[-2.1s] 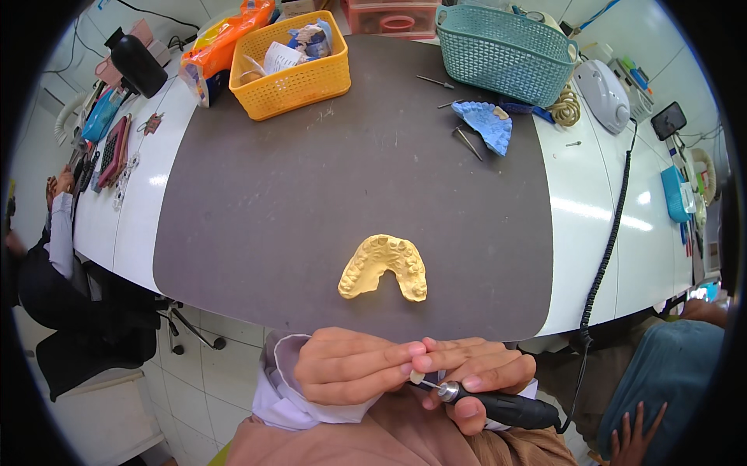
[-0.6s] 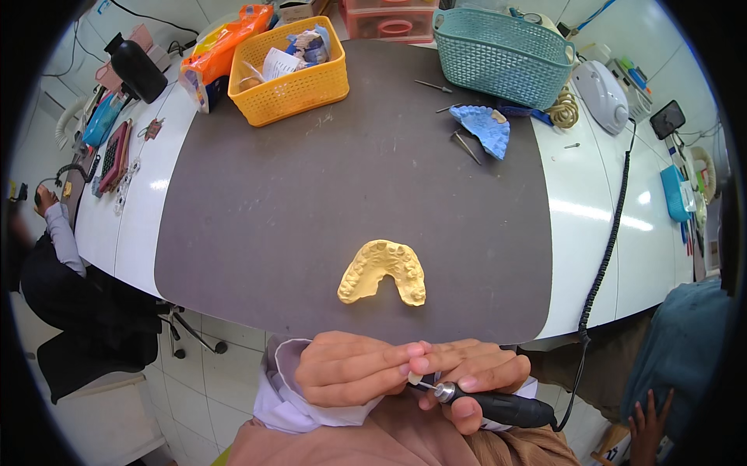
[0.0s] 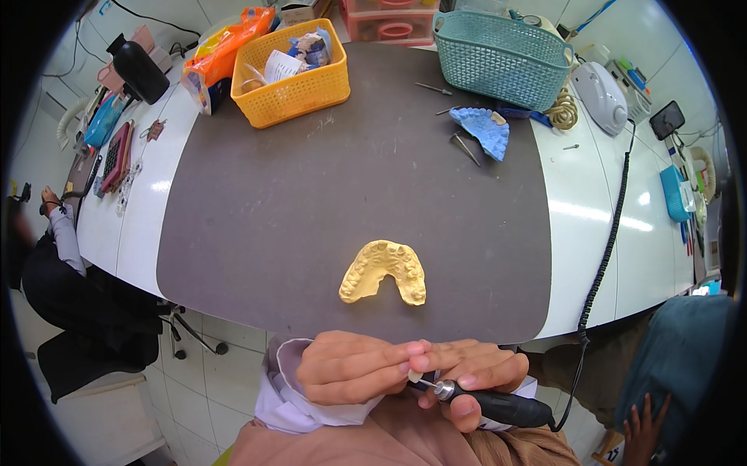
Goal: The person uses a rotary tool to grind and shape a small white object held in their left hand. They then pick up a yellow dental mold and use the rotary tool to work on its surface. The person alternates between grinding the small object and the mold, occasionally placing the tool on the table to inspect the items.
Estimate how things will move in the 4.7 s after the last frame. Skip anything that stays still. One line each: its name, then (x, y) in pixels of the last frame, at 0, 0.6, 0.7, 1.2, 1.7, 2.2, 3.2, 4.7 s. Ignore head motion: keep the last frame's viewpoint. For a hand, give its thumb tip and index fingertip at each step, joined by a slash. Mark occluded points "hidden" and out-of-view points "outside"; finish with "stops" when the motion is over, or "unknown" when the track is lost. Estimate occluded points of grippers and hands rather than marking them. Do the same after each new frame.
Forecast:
black rotary tool: (494, 404) (492, 408) (494, 407) (596, 334) (590, 325) (585, 322) (592, 310) (523, 212)
small white dental crown: (414, 375) (414, 376) (414, 375) (409, 346) (411, 347) (418, 346) (418, 366) (337, 299)
left hand: (407, 366)/(406, 364) (407, 365)/(406, 363) (406, 364)/(405, 362) (405, 345)/(400, 341) (408, 349)/(405, 342) (413, 350)/(415, 343) (409, 362)/(415, 353) (330, 309)/(327, 296)
right hand: (457, 403)/(469, 385) (452, 405)/(467, 384) (451, 404)/(467, 384) (570, 304)/(562, 309) (549, 302)/(549, 307) (549, 298)/(551, 297) (559, 290)/(553, 304) (508, 242)/(534, 177)

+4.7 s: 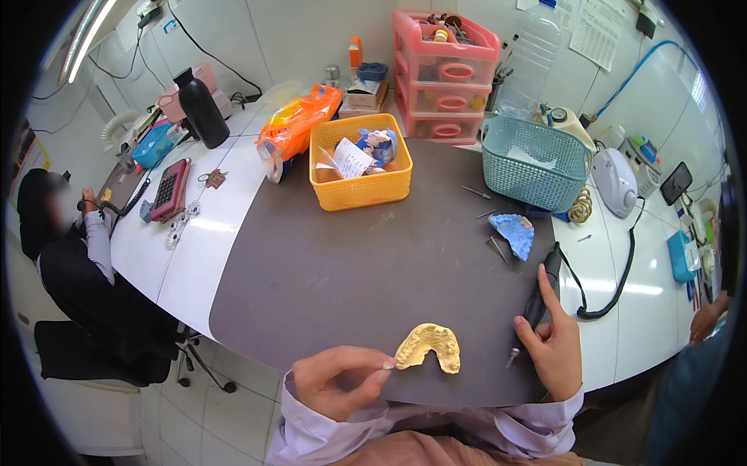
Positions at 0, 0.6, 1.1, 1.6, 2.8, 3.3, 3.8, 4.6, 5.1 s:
small white dental crown: (389, 365) (405, 383) (409, 392) (416, 412) hidden hidden hidden hidden (430, 369)
yellow dental mold: (430, 343) (430, 343) (430, 343) (430, 343) (428, 344) (427, 346) (425, 349) (421, 353) (425, 364)
left hand: (382, 372)/(382, 362) (397, 386)/(401, 375) (407, 390)/(397, 389) (403, 404)/(404, 407) (427, 365)/(418, 326) (434, 373)/(412, 332) (418, 370)/(411, 339) (415, 365)/(410, 342) (413, 382)/(407, 365)
right hand: (524, 324)/(549, 269) (476, 377)/(486, 362) (426, 409)/(427, 403) (431, 414)/(436, 416) (449, 335)/(456, 317) (445, 339)/(452, 320) (446, 350)/(448, 334) (441, 356)/(444, 339) (428, 376)/(438, 342)

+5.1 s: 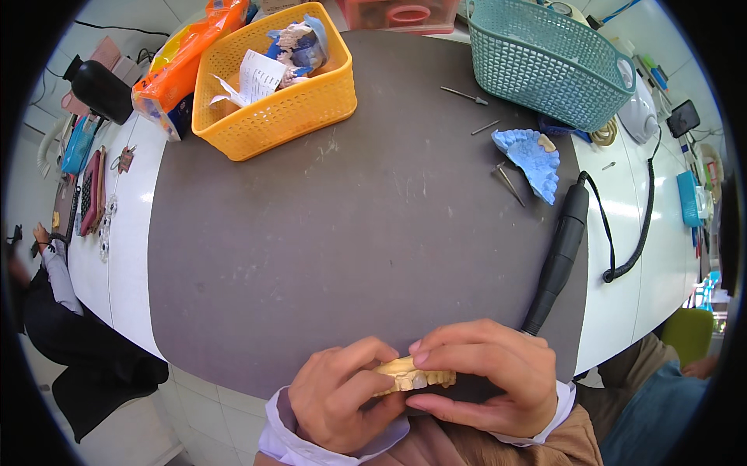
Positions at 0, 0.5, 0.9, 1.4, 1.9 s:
left hand: (401, 382)/(387, 377) (396, 380)/(389, 380) (392, 374)/(381, 385) (387, 376)/(379, 392) (395, 382)/(416, 380)
right hand: (418, 393)/(428, 358) (427, 395)/(435, 362) (429, 394)/(432, 357) (429, 397)/(435, 368) (429, 397)/(444, 365)

